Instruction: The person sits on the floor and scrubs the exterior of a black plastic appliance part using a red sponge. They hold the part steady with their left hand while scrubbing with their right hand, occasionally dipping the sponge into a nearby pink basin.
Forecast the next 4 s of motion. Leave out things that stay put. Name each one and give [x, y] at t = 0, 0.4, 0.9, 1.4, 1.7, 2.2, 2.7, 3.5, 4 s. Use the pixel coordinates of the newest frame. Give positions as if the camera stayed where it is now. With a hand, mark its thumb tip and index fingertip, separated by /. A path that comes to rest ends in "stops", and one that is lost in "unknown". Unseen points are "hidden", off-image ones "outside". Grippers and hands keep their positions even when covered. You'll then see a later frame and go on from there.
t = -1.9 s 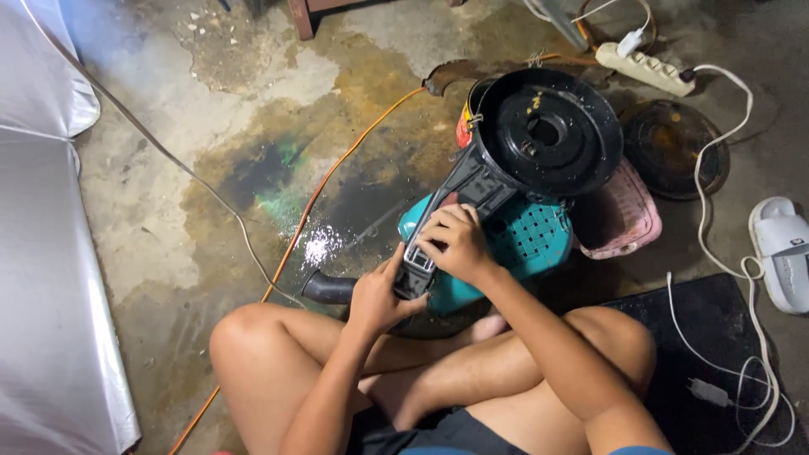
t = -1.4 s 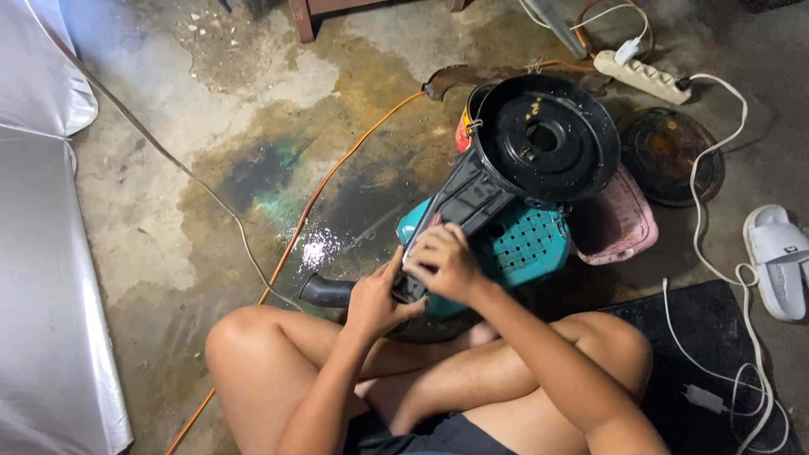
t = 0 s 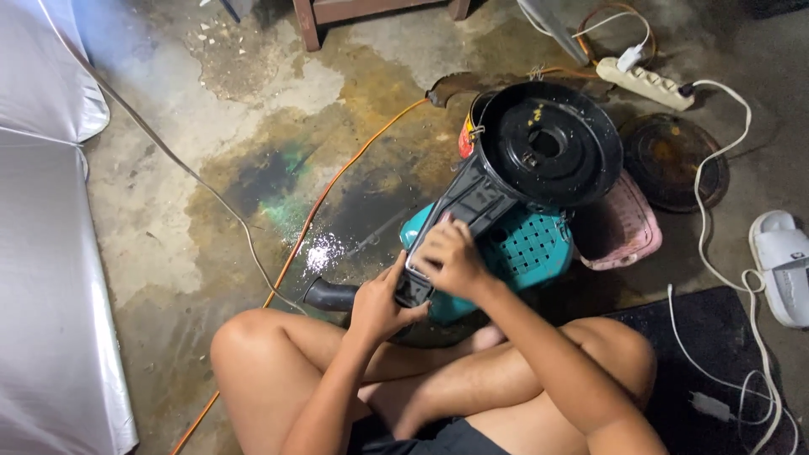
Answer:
red sponge: [446, 219] [450, 211] [449, 214] [444, 221] [444, 216] [440, 225] [445, 217] [475, 199] [461, 205]
black round plastic housing with long neck: [512, 176] [513, 174] [511, 175] [511, 178] [511, 175] [515, 175] [515, 171] [527, 165] [524, 168]
left hand: [426, 308]/[402, 252] [428, 307]/[403, 250] [426, 309]/[403, 253] [424, 310]/[402, 253] [424, 309]/[401, 252] [427, 308]/[403, 251] [427, 306]/[403, 250] [434, 337]/[410, 249] [427, 320]/[410, 251]
right hand: [413, 254]/[421, 262] [414, 252]/[422, 256] [414, 253]/[422, 257] [411, 258]/[419, 264] [410, 255]/[420, 260] [409, 263]/[418, 269] [409, 255]/[419, 260] [434, 234]/[439, 235] [429, 239]/[434, 244]

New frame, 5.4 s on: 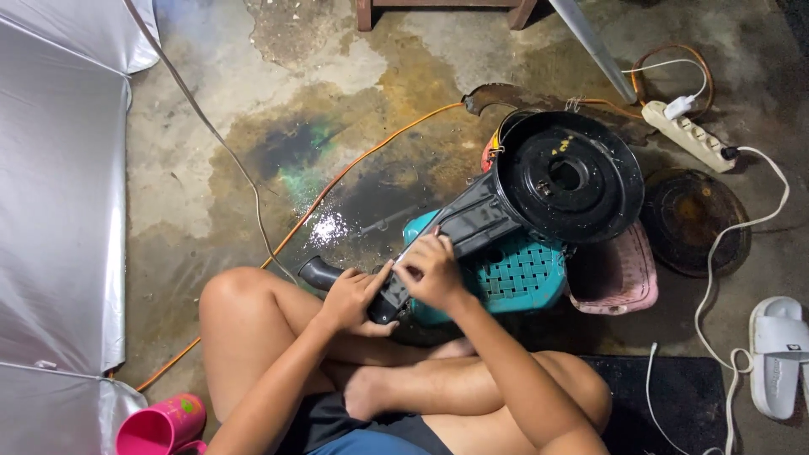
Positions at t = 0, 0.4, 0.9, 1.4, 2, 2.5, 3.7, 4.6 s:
red sponge: [435, 233] [460, 216] [437, 232] [460, 218] [459, 216] [442, 230] [464, 213] [435, 234]
right hand: [398, 263]/[404, 271] [418, 240]/[424, 247] [397, 262]/[405, 271] [415, 245]/[423, 252] [418, 242]/[424, 249] [401, 258]/[408, 267] [421, 238]/[428, 247] [397, 266]/[406, 275]

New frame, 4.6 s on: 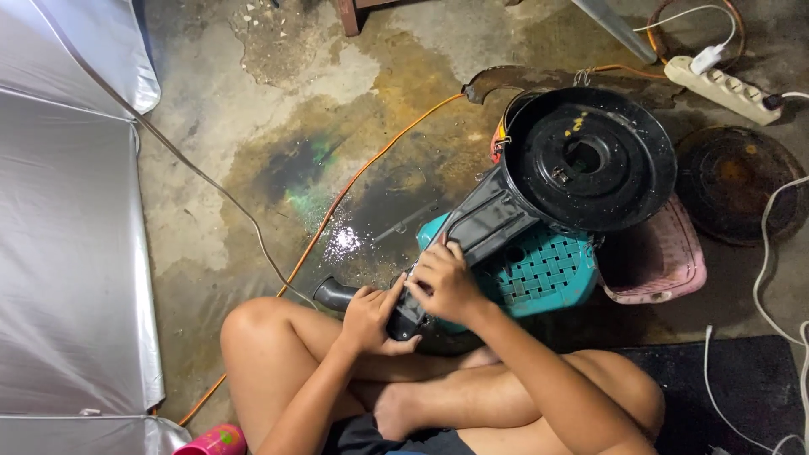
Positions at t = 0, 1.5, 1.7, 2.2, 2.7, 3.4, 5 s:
red sponge: [442, 239] [471, 219] [451, 235] [471, 217] [454, 236] [468, 224] [482, 216]
black round plastic housing with long neck: [540, 192] [539, 194] [538, 194] [538, 191] [538, 196] [541, 196] [524, 205]
left hand: [418, 337]/[405, 276] [419, 337]/[404, 274] [419, 337]/[405, 275] [419, 337]/[405, 272] [419, 339]/[406, 273] [421, 339]/[407, 277] outside/[298, 351]
right hand: [407, 277]/[418, 285] [432, 252]/[440, 260] [413, 273]/[422, 281] [432, 249]/[440, 257] [417, 270]/[427, 280] [429, 260]/[438, 270] [437, 253]/[445, 260]

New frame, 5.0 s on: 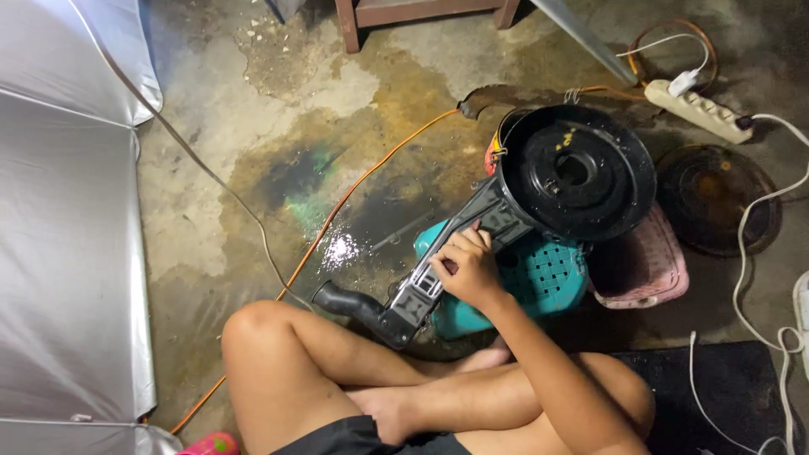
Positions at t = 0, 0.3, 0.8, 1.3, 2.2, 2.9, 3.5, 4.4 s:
red sponge: [475, 226] [472, 229] [456, 241] [451, 244] [456, 229] [444, 238] stops
black round plastic housing with long neck: [528, 201] [528, 201] [528, 201] [527, 208] [511, 209] [514, 214] [516, 215] [524, 215]
left hand: outside/[328, 333] outside/[288, 350] [369, 371]/[370, 318] [406, 360]/[394, 290] [402, 351]/[388, 293] [401, 351]/[389, 292] stops
right hand: [432, 262]/[440, 268] [430, 266]/[438, 273] [425, 268]/[433, 276] [416, 276]/[424, 282] [412, 265]/[425, 270] [411, 266]/[423, 273] [410, 272]/[420, 279] [409, 273]/[419, 280]

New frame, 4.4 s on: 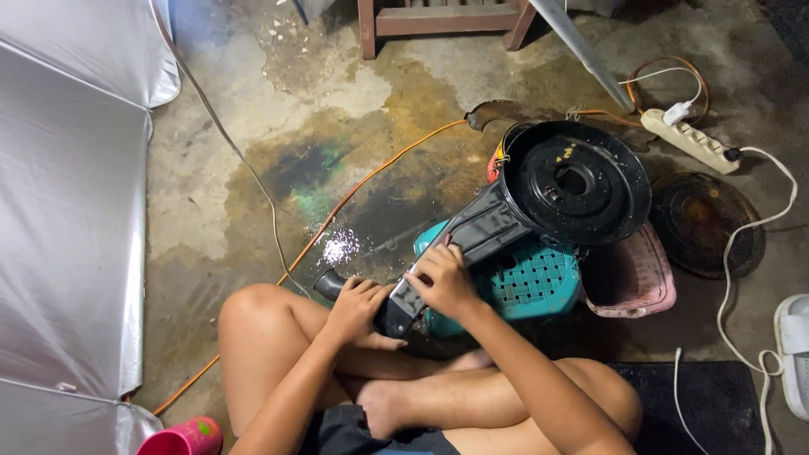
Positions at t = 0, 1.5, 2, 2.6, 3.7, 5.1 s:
red sponge: [446, 240] [450, 236] [463, 226] [470, 222] [467, 225] [461, 232]
right hand: [412, 268]/[421, 275] [420, 265]/[430, 269] [425, 260]/[435, 262] [429, 257]/[439, 260] [427, 257]/[437, 261] [421, 264]/[431, 269]

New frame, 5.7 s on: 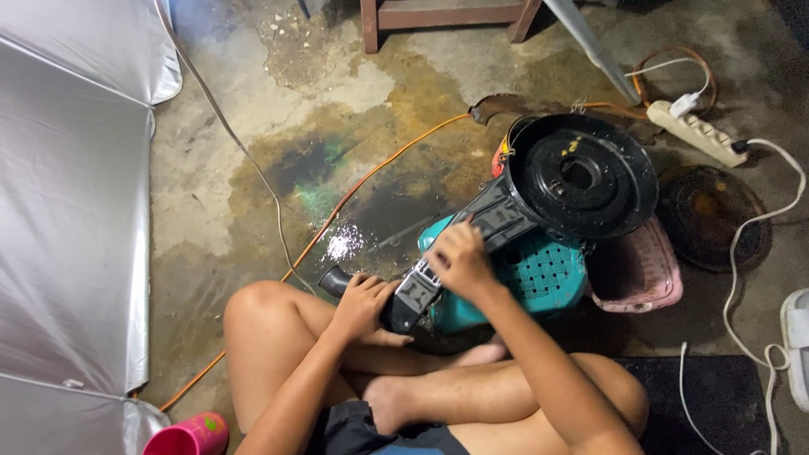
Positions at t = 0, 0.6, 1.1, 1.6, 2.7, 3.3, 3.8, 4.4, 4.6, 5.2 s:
red sponge: [466, 220] [475, 213] [463, 219] [458, 218] [636, 221] hidden hidden [623, 221] [545, 197] [457, 236]
left hand: [411, 340]/[402, 281] [409, 338]/[401, 280] [409, 339]/[402, 281] [410, 337]/[401, 278] [410, 340]/[402, 275] [422, 286]/[407, 255] [423, 294]/[440, 255] [426, 296]/[436, 255] [425, 296]/[436, 255] [426, 291]/[430, 248]
right hand: [425, 255]/[436, 261] [430, 246]/[442, 251] [427, 250]/[439, 256] [421, 254]/[432, 257] [602, 214]/[630, 205] [626, 272]/[636, 258] [636, 267]/[655, 260] [619, 225]/[615, 200] [531, 219]/[520, 209] [455, 236]/[463, 245]

